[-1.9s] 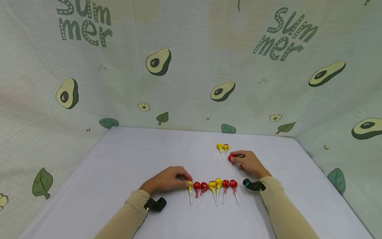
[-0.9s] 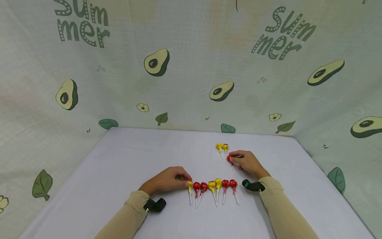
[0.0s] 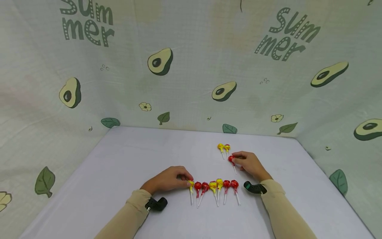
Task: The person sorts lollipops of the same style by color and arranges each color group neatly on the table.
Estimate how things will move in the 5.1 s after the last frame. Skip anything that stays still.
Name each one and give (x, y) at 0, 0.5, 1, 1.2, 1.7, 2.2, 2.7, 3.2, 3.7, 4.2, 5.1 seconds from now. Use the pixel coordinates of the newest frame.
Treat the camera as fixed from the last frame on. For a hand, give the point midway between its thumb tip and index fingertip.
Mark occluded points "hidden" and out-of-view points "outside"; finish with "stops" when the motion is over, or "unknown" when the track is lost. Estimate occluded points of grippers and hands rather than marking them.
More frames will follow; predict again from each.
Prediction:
yellow lollipop: (191, 186) (191, 186) (191, 186) (191, 186) (191, 186) (191, 183) (191, 179) (198, 166) (202, 158) (204, 154) (210, 148)
left hand: (192, 186) (192, 185) (192, 186) (192, 186) (192, 186) (192, 183) (191, 179) (197, 166) (203, 158) (205, 153) (211, 148)
right hand: (234, 159) (238, 157) (241, 163) (241, 166) (240, 176) (237, 182) stops

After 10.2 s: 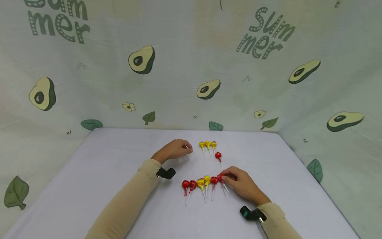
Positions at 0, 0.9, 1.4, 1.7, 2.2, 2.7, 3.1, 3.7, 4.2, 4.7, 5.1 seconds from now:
left hand: (193, 152) (186, 175) (186, 181) (188, 184) stops

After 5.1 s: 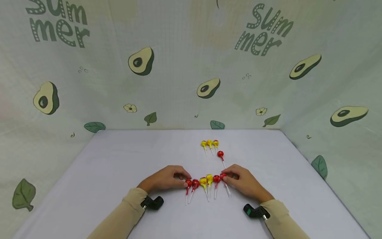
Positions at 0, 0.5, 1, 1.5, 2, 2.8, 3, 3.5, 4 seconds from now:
red lollipop: (224, 179) (224, 179) (224, 179) (225, 178) (227, 173) (226, 162) (225, 161) (223, 156) (221, 153)
right hand: (224, 178) (224, 178) (224, 179) (226, 178) (228, 172) (228, 161) (227, 159) (226, 155) (224, 151)

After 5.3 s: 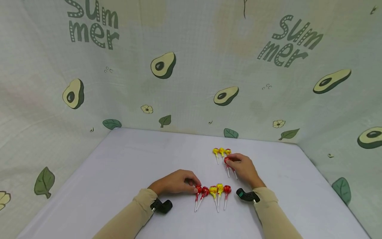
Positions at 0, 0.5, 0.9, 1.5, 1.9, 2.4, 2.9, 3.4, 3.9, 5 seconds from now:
right hand: (229, 160) (228, 161) (228, 163) (229, 163) (233, 160) (236, 162) (235, 162) (239, 161) (245, 167) (233, 185)

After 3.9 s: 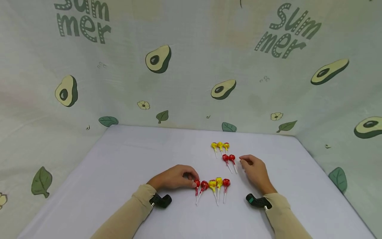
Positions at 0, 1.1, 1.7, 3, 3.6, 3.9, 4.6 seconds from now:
red lollipop: (197, 185) (197, 180) (197, 179) (205, 168) (213, 165) (215, 162) (217, 159)
left hand: (199, 186) (197, 180) (199, 179) (206, 168) (214, 164) (217, 161) (220, 158)
right hand: (243, 161) (231, 179) (229, 184) stops

